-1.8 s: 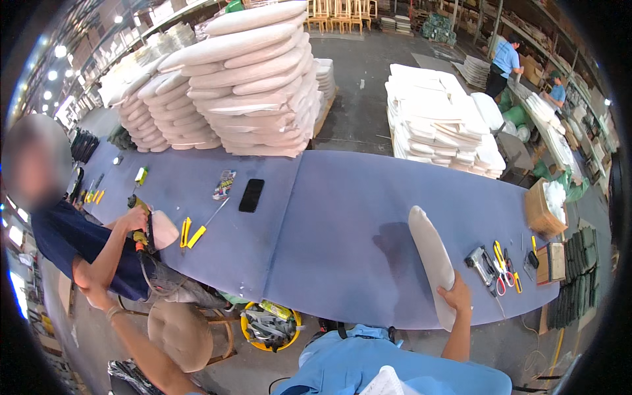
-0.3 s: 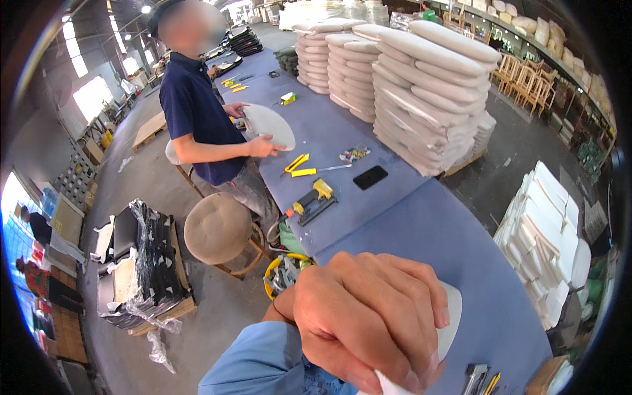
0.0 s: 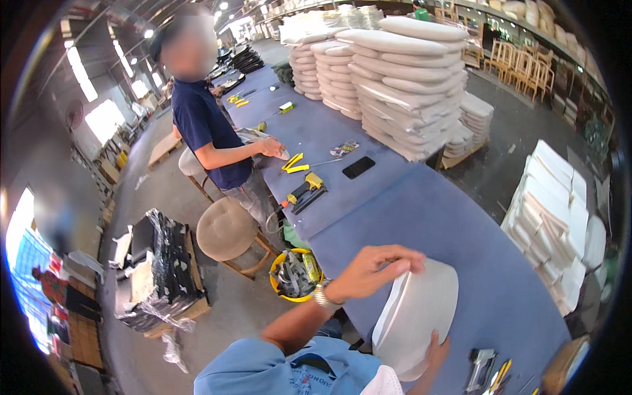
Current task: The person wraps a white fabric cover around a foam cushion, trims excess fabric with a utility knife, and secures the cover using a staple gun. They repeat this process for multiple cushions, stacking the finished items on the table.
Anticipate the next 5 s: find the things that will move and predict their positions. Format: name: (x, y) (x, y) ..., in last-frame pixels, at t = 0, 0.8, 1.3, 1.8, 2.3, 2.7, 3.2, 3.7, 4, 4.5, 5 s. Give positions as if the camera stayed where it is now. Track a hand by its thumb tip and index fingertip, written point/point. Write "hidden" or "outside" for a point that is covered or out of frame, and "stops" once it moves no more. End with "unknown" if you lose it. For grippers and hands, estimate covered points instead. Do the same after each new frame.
white fabric-covered cushion: (419, 316) (467, 307) (422, 328) (429, 329) (420, 326) (421, 327) (414, 338) (436, 295) stops
left hand: (405, 274)/(416, 265) (430, 303)/(428, 290) (402, 270)/(400, 280) (395, 264)/(400, 276) (366, 290)/(368, 297) (378, 300)/(371, 301) (359, 306)/(355, 294) (257, 391)/outside outside outside (114, 374)/(117, 376)
right hand: (434, 332)/(445, 332) (464, 347)/(482, 320) (458, 351)/(465, 345) (482, 359)/(474, 353) (495, 319)/(484, 320) (490, 319)/(473, 318) (466, 347)/(465, 346) (428, 364)/(433, 362) outside (235, 381)/(236, 377) outside

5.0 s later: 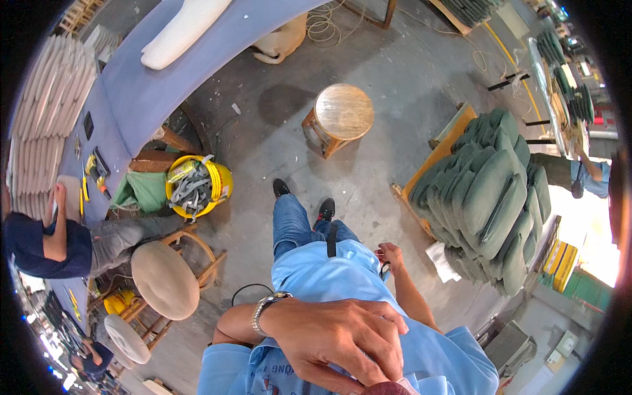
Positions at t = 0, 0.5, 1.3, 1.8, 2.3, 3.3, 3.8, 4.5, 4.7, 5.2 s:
left hand: outside/(368, 390) outside (144, 332)/(169, 334) (110, 260)/(117, 262) (116, 251)/(122, 250) unknown
right hand: (379, 243)/(376, 245) (372, 240)/(371, 243) (340, 193)/(341, 198) (330, 192)/(334, 198) (336, 187)/(341, 192) (344, 156)/(343, 160) (327, 134)/(328, 142) (274, 58)/(275, 63) (283, 36)/(285, 41) (297, 18)/(302, 16)

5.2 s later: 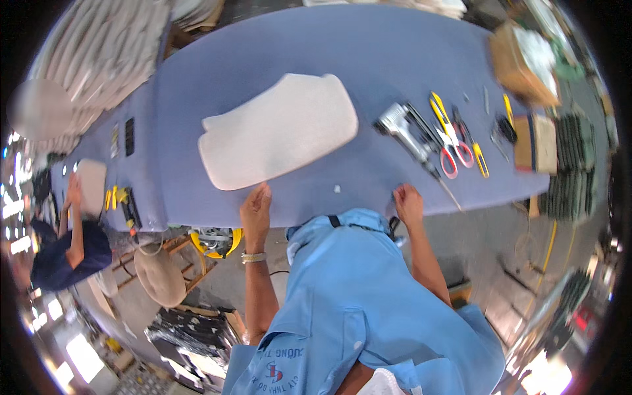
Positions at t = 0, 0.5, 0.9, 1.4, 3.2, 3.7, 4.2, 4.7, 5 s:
white fabric-covered cushion: (278, 131) (273, 134) (239, 127) (272, 104) (263, 71) (186, 141) (212, 174) (262, 203) (252, 205)
left hand: (263, 192)/(260, 185) (210, 176)/(218, 173) (156, 116)/(144, 112) (269, 129)/(264, 123) (226, 72)/(221, 70) (153, 150)/(131, 141) (142, 229)/(150, 216) (207, 257)/(196, 244) (185, 212)/(178, 196)
right hand: (392, 193)/(398, 192) (337, 110)/(349, 99) (355, 134)/(344, 132) (309, 126)/(299, 121) outside (175, 80)/(174, 79) (278, 106)/(274, 107) (303, 133)/(301, 120) (374, 147)/(378, 134)

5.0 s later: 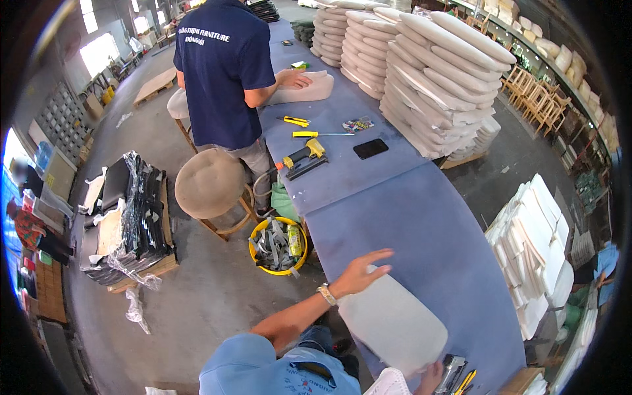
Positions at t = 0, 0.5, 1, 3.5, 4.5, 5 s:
left hand: (385, 273)/(389, 257) outside outside outside unknown
right hand: (432, 364)/(436, 360) (434, 376)/(444, 373) (435, 386)/(445, 385) outside outside unknown

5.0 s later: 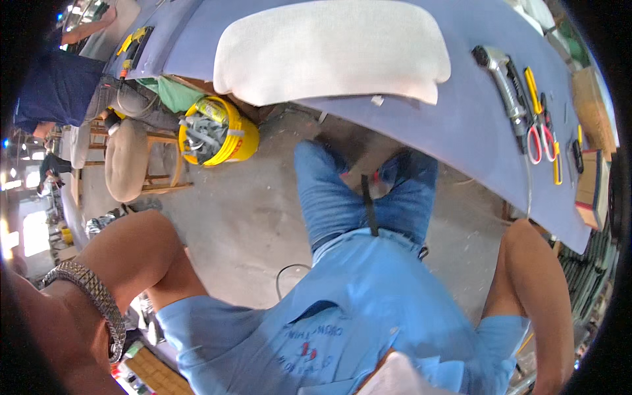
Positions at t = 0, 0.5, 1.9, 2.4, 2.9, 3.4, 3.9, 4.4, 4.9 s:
white fabric-covered cushion: (332, 51) (332, 51) outside (393, 3) (398, 30) (408, 31) (383, 23) (384, 27) (369, 40)

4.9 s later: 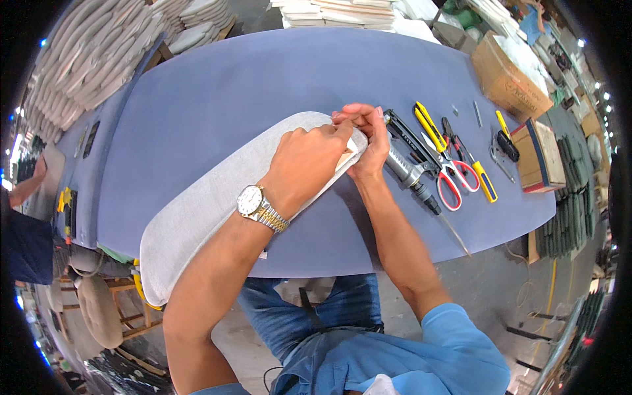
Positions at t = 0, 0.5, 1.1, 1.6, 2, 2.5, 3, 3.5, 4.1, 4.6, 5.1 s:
white fabric-covered cushion: (229, 197) (229, 200) (245, 186) (227, 192) (239, 166) (194, 193) (182, 191) (184, 186) (190, 174) (194, 168) (193, 163)
left hand: (343, 153)/(345, 124) (340, 147)/(339, 125) (309, 128)/(323, 114) (311, 126)/(322, 92) (99, 264)/(95, 238) (119, 234)/(141, 213) (116, 229)/(139, 208) (113, 196)/(141, 188) (109, 189)/(125, 180) (131, 185)/(133, 182) (128, 171)/(132, 175)
right hand: (380, 108)/(345, 108) (381, 108)/(346, 109) (375, 110)/(335, 95) (300, 150)/(322, 95) (328, 117)/(344, 85) (192, 213)/(149, 194) (129, 207)/(143, 194) (136, 197)/(127, 184) (123, 186)/(129, 171) (135, 166)/(143, 157) (119, 150)/(119, 146)

